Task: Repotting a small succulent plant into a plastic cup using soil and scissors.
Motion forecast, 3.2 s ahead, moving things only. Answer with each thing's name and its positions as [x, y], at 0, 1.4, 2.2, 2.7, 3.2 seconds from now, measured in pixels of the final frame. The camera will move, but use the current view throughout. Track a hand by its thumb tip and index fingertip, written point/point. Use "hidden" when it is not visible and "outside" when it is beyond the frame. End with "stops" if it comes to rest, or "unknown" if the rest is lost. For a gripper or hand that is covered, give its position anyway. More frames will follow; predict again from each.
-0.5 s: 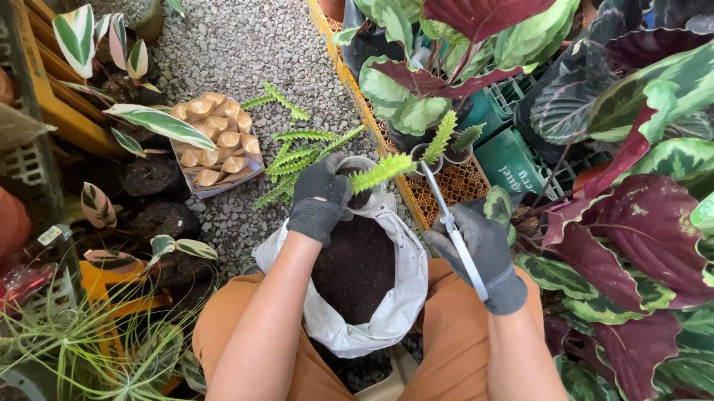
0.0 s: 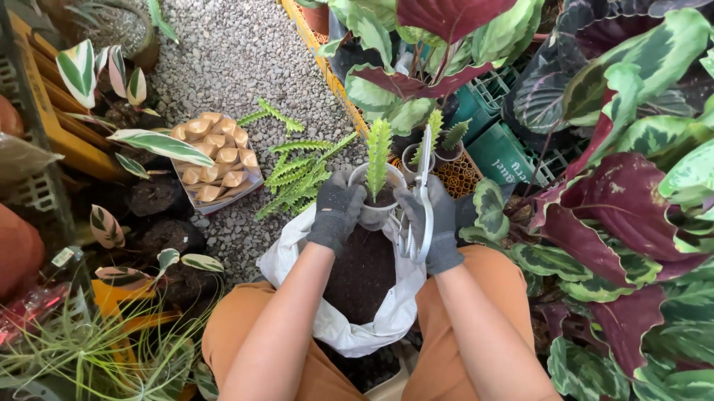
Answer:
plastic cup with green succulent cutting: [376, 192] [360, 187] stops
scissors with pale blue handles: [424, 198] [400, 224] stops
left hand: [360, 190]/[359, 180] [342, 186]/[349, 159] [340, 182]/[347, 153] [340, 184]/[347, 153] [337, 190]/[344, 157]
right hand: [402, 186]/[411, 180] [380, 221]/[384, 212] [381, 219]/[385, 212] [380, 217]/[388, 213] [382, 221]/[390, 223]

